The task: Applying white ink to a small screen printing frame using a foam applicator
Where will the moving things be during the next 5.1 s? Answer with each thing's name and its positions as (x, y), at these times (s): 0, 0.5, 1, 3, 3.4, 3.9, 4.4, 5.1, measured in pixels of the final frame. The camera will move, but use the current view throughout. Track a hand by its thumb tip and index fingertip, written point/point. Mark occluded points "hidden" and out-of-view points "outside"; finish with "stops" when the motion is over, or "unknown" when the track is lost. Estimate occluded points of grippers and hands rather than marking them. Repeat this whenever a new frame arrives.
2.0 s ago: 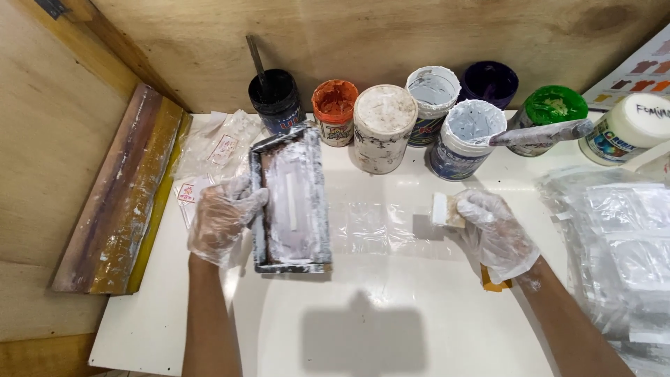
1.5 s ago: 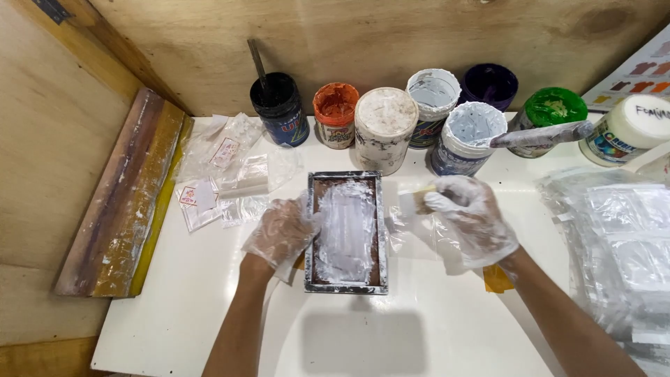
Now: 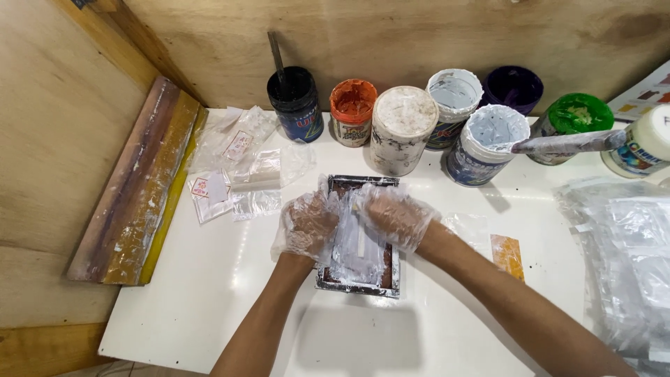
small ink-stained screen printing frame: (358, 236) (358, 233) (356, 234) (358, 235) (356, 241) (358, 238) (301, 200) (276, 183)
small foam applicator: (358, 204) (359, 239) (370, 223) (354, 228) (395, 207) (409, 194) (410, 196) (374, 204)
left hand: (336, 209)/(330, 204) (335, 195)/(321, 177) (330, 200)/(324, 206) (333, 207)/(327, 207) (331, 201)/(323, 205) (321, 208)/(314, 204) (264, 206)/(261, 198) (201, 199)/(219, 177)
right hand: (368, 204)/(372, 205) (366, 244)/(360, 248) (361, 227)/(360, 232) (358, 250)/(364, 257) (397, 207)/(400, 198) (409, 186)/(406, 191) (412, 185)/(412, 197) (379, 252)/(361, 208)

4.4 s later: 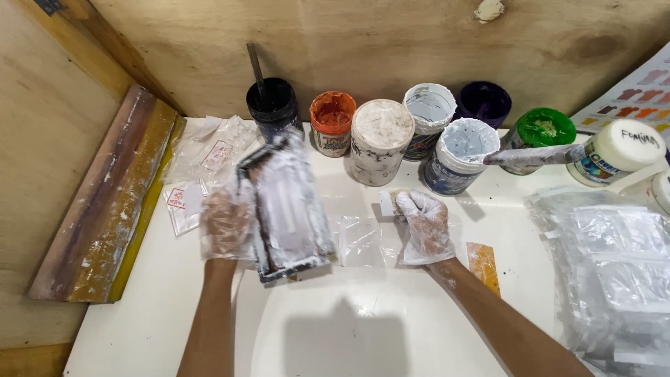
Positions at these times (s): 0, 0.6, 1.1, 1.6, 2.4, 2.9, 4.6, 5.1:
small ink-stained screen printing frame: (285, 207) (259, 191) (258, 192) (258, 192) (273, 198) (382, 257) (383, 247) (379, 248)
small foam applicator: (393, 204) (357, 213) (328, 217) (315, 239) (372, 191) (433, 177) (373, 213) (378, 255)
left hand: (247, 214)/(243, 206) (180, 208)/(199, 185) (211, 182)/(212, 196) (230, 184)/(215, 193) (241, 191)/(231, 192) (348, 220)/(341, 210) (361, 222)/(353, 222) (346, 223)/(338, 191)
right hand: (394, 193)/(394, 205) (363, 261)/(344, 217) (320, 201)/(324, 211) (315, 232)/(316, 239) (373, 177)/(365, 185) (440, 163)/(430, 172) (383, 223)/(387, 228) (385, 272)/(399, 277)

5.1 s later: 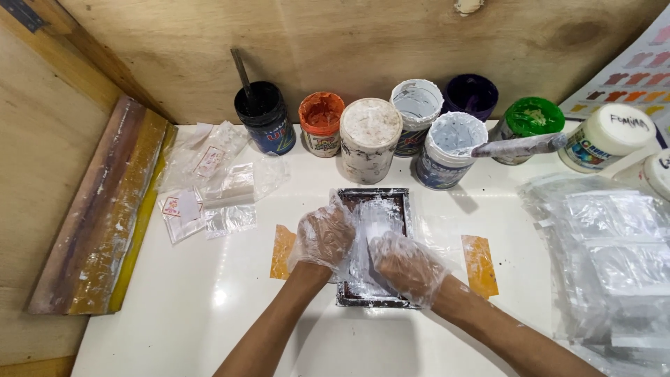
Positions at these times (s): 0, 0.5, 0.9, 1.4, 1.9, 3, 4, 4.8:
small ink-stained screen printing frame: (375, 247) (376, 245) (378, 248) (376, 250) (377, 248) (377, 246) (374, 245) (296, 230)
small foam applicator: (374, 254) (391, 258) (372, 211) (368, 260) (392, 236) (374, 262) (421, 209) (433, 212)
left hand: (341, 224)/(330, 193) (336, 220)/(332, 192) (347, 217)/(334, 197) (337, 223)/(330, 192) (341, 214)/(332, 199) (341, 223)/(334, 213) (349, 207)/(334, 217) (275, 195)/(266, 188)
right hand: (382, 271)/(396, 275) (405, 270)/(384, 261) (382, 223)/(382, 234) (374, 269)/(373, 275) (394, 241)/(384, 239) (385, 252)/(382, 262) (428, 200)/(425, 200) (445, 204)/(443, 204)

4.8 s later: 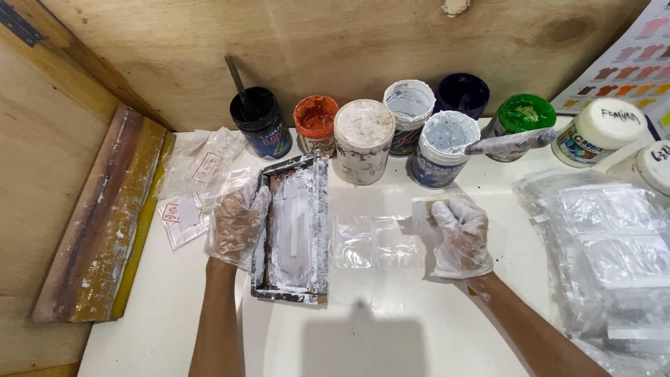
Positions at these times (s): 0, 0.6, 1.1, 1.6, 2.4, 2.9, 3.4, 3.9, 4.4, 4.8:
small ink-stained screen printing frame: (292, 230) (316, 237) (378, 237) (378, 240) (375, 240) (376, 240) (343, 239) (316, 237) (311, 243) (277, 235)
small foam applicator: (426, 209) (410, 198) (426, 196) (387, 206) (383, 249) (426, 195) (427, 200) (429, 199) (452, 184) (477, 181)
left hand: (270, 197)/(261, 190) (292, 197)/(293, 195) (350, 208)/(334, 209) (344, 214)/(332, 185) (341, 213)/(339, 215) (342, 212)/(338, 212) (316, 215)/(312, 213) (297, 209)/(292, 206) (293, 206)/(287, 204) (257, 193)/(251, 187)
right hand: (437, 201)/(436, 201) (410, 196)/(413, 187) (430, 189)/(431, 188) (388, 209)/(383, 202) (383, 278)/(379, 263) (431, 184)/(429, 183) (431, 191)/(429, 190) (431, 191)/(428, 192) (461, 178)/(453, 179) (477, 171)/(469, 178)

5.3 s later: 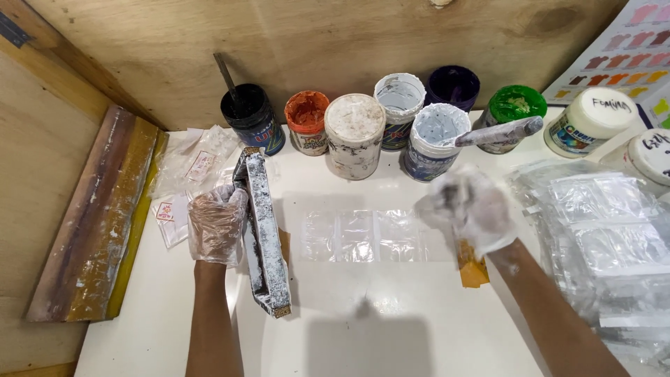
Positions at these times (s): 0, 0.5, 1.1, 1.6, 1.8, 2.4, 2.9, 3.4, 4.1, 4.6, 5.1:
small ink-stained screen printing frame: (263, 232) (266, 233) (296, 236) (403, 246) stops
small foam applicator: (452, 192) (346, 257) (405, 198) (448, 185) (447, 182) (428, 194) (422, 196) (419, 198) (391, 216) (397, 253) (406, 277)
left hand: (246, 191)/(241, 191) (250, 192)/(244, 192) (269, 193)/(267, 196) (359, 198)/(354, 202) (363, 202)/(358, 206) (368, 199)/(361, 202) (372, 200)/(355, 196) (369, 212)/(362, 193) (366, 203)/(354, 183) (368, 197)/(363, 198) (353, 199)/(357, 185)
right hand: (468, 170)/(474, 175) (372, 207)/(375, 218) (411, 183)/(408, 209) (458, 167)/(448, 175) (458, 165)/(447, 174) (435, 174)/(429, 187) (427, 180)/(423, 185) (420, 184)/(418, 185) (399, 222)/(397, 228) (410, 257)/(406, 262) (414, 281)/(400, 281)

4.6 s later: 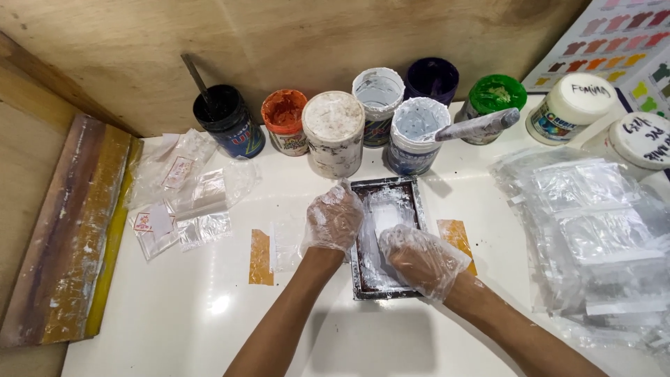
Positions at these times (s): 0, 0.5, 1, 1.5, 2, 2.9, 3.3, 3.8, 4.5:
small ink-stained screen printing frame: (390, 239) (391, 237) (390, 239) (391, 238) (391, 237) (394, 239) (391, 237) (392, 238) (410, 242)
small foam applicator: (386, 249) (395, 275) (386, 239) (397, 272) (396, 246) (405, 187) (400, 184) (405, 185) (414, 181)
left hand: (353, 195)/(348, 196) (337, 198)/(341, 183) (349, 201)/(345, 200) (350, 205)/(345, 198) (349, 203)/(346, 200) (361, 196)/(346, 194) (337, 190)/(319, 181) (326, 233)/(323, 183) (323, 235)/(321, 181)
right hand: (400, 253)/(395, 258) (402, 278)/(388, 279) (390, 243)/(400, 256) (412, 281)/(404, 282) (395, 251)/(405, 258) (399, 186)/(409, 188) (418, 190)/(426, 194) (411, 210)/(423, 213) (428, 201)/(439, 208)

